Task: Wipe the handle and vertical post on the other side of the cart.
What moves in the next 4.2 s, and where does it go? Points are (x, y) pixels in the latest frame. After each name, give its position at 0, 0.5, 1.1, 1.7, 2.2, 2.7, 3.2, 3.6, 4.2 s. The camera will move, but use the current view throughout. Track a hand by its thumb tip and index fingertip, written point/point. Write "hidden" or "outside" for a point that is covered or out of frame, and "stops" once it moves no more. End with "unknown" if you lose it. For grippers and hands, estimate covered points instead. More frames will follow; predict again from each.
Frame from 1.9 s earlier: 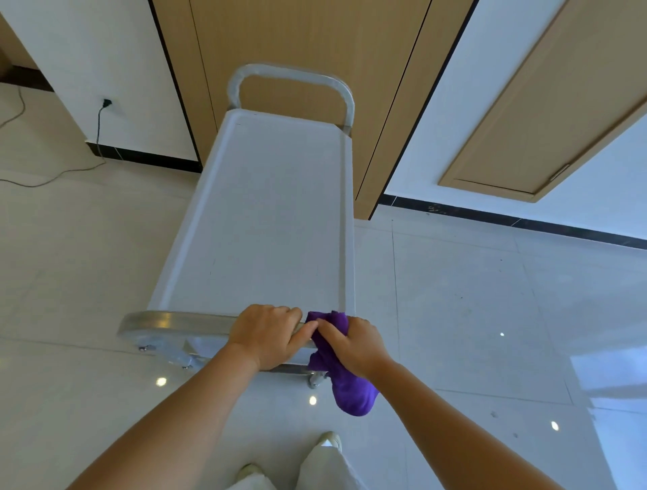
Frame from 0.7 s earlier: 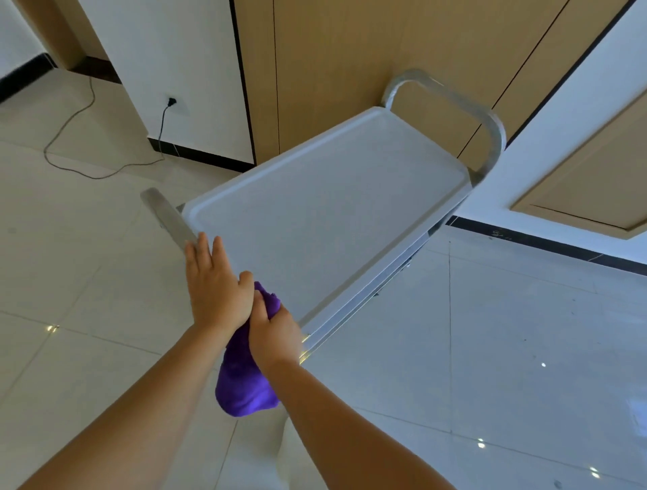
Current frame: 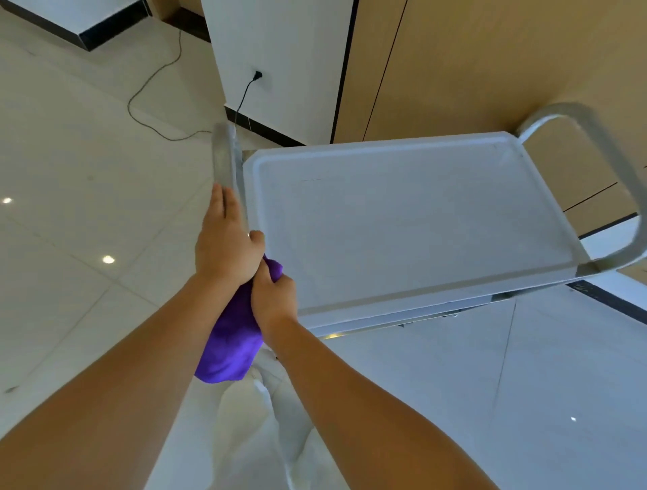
purple cloth: (233, 335) (306, 269) (320, 221) (321, 179) (318, 174) (254, 161) (224, 106) (251, 174) (254, 144)
three-tier steel cart: (414, 227) (406, 211) (410, 194) (420, 187) (373, 194) stops
left hand: (252, 227)/(222, 183) (307, 221)/(300, 205) (305, 199)/(305, 174) (308, 142)/(311, 130) (285, 147)/(294, 140) (255, 166)/(252, 160) (242, 127)/(238, 114) (259, 180)/(259, 178) (262, 139)/(239, 120)
right hand: (258, 262)/(250, 284) (315, 219)/(319, 233) (320, 201)/(334, 187) (319, 166)/(333, 158) (323, 156)/(334, 151) (267, 147)/(262, 150) (250, 162)/(250, 148) (257, 180)/(256, 159) (265, 162)/(248, 158)

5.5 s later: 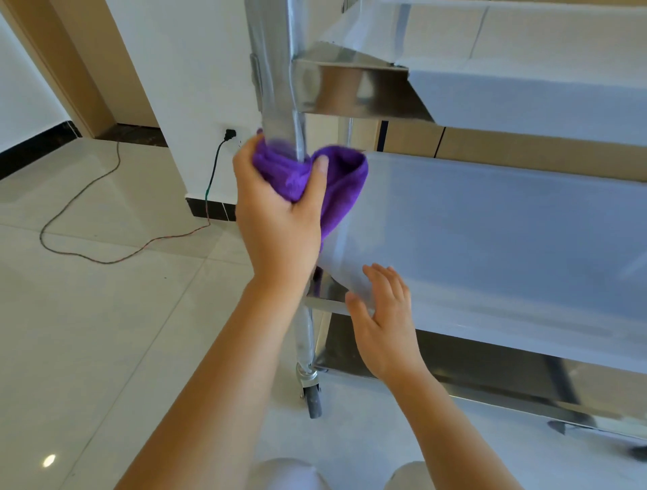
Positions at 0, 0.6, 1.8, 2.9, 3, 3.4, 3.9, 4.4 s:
purple cloth: (313, 184) (309, 271) (401, 314) (464, 306) (484, 309) (614, 334) outside outside
left hand: (318, 150)/(264, 138) (320, 256)/(283, 243) (400, 269)/(380, 291) (453, 294)/(424, 274) (450, 294)/(416, 268) (439, 294)/(407, 269) (623, 352)/(593, 330) (629, 359)/(582, 331)
right hand: (351, 289)/(361, 259) (341, 303)/(361, 247) (429, 320)/(421, 275) (464, 313)/(477, 293) (484, 319)/(498, 300) (620, 340)/(635, 319) outside outside

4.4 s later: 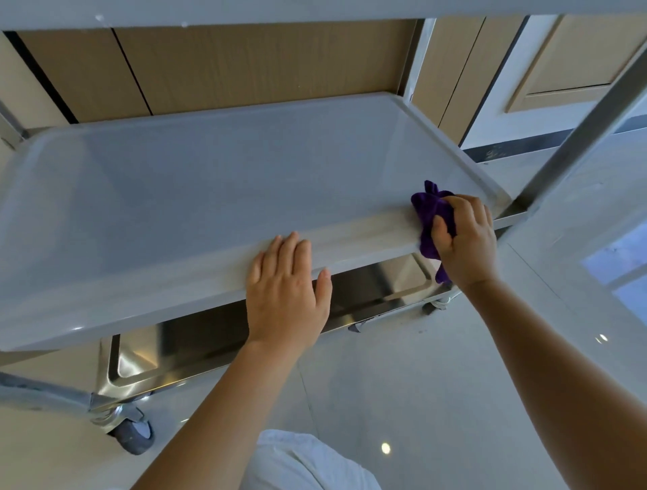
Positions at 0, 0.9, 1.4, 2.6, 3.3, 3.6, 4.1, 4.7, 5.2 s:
purple cloth: (433, 217) (493, 204) (494, 207) outside (618, 98) (546, 178) (645, 85) (555, 168) (544, 181)
left hand: (321, 269)/(300, 256) (465, 222)/(457, 193) (473, 215)/(453, 208) (517, 213)/(494, 182) (513, 217)/(495, 182) (510, 225)/(488, 171) (503, 233)/(494, 170) (498, 231)/(492, 171) (497, 225)/(489, 169)
right hand: (434, 214)/(441, 204) (500, 198)/(506, 191) (483, 197)/(506, 187) outside (587, 91)/outside (526, 167)/(567, 152) (644, 45)/outside (562, 131)/(571, 136) (529, 181)/(565, 175)

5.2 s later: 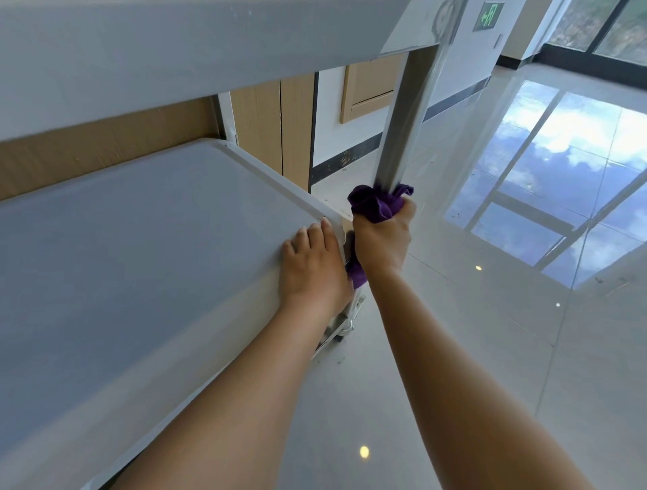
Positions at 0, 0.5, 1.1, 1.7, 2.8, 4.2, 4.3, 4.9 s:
purple cloth: (374, 208) (378, 244) (369, 264) (351, 283) (338, 322) (245, 415) (226, 432) (198, 465)
left hand: (351, 264)/(323, 210) (356, 266)/(336, 219) (364, 316)/(374, 300) (326, 372)/(311, 333) (317, 390)/(305, 342) outside/(138, 475) outside/(136, 476) outside
right hand: (362, 212)/(389, 197) (360, 248)/(378, 228) (354, 265)/(370, 237) (344, 279)/(346, 276) (322, 313)/(329, 321) (219, 410)/(224, 421) (197, 431)/(202, 443) (161, 461)/(178, 454)

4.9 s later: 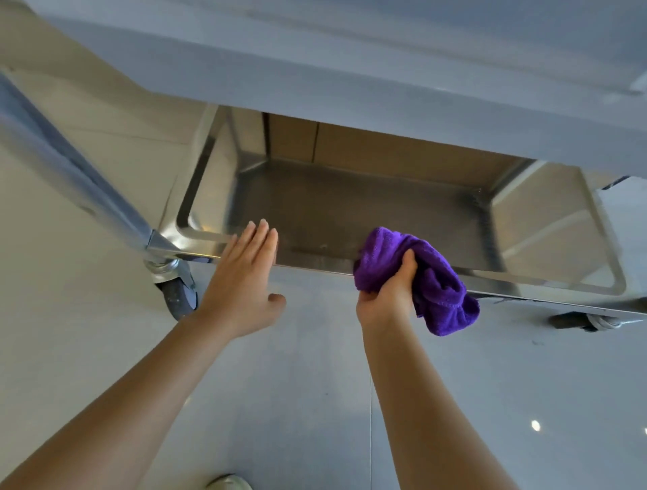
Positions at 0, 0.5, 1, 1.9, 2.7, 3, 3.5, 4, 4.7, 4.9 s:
purple cloth: (417, 278) (347, 267) (355, 254) (230, 234) (446, 244) (523, 245) (468, 215) (309, 221) (41, 219) outside
left hand: (279, 289)/(275, 224) (296, 291)/(296, 225) (332, 285)/(336, 231) (245, 284)/(227, 218) (447, 289)/(458, 250) (520, 279)/(522, 247) (488, 242)/(471, 197) (323, 238)/(310, 202) outside outside
right hand: (404, 244)/(400, 256) (322, 235)/(307, 250) (339, 247)/(313, 288) (320, 278)/(337, 228) (465, 268)/(480, 269) (535, 252)/(516, 256) (489, 222)/(479, 231) (322, 233)/(330, 200) (198, 223)/(190, 213) (69, 169)/(64, 142)

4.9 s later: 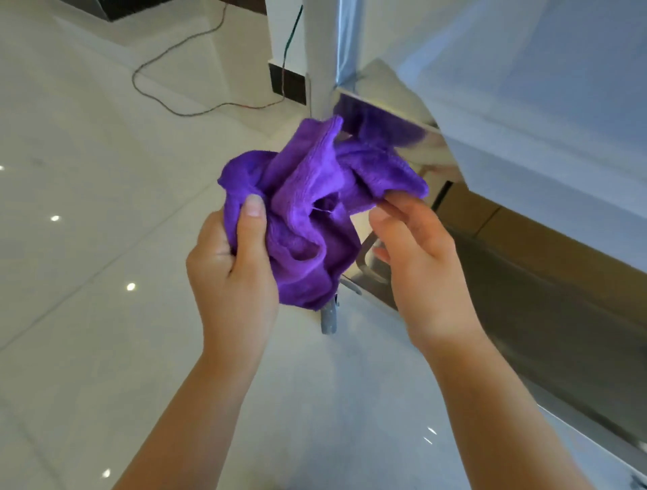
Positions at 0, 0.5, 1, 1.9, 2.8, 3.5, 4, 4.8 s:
purple cloth: (308, 210) (295, 153) (315, 151) (323, 229) (320, 189) (326, 243) (371, 270) (412, 220)
left hand: (250, 203)/(257, 253) (277, 146)/(282, 135) (352, 147)/(304, 125) (348, 221)/(319, 209) (351, 177)/(307, 161) (341, 242)/(314, 230) (431, 297)/(400, 283) (478, 231)/(460, 202)
right hand: (370, 209)/(369, 188) (358, 184)/(345, 146) (361, 200)/(326, 148) (337, 271)/(323, 244) (347, 241)/(340, 196) (408, 309)/(427, 285) (457, 322)/(426, 313) (459, 324)/(444, 309)

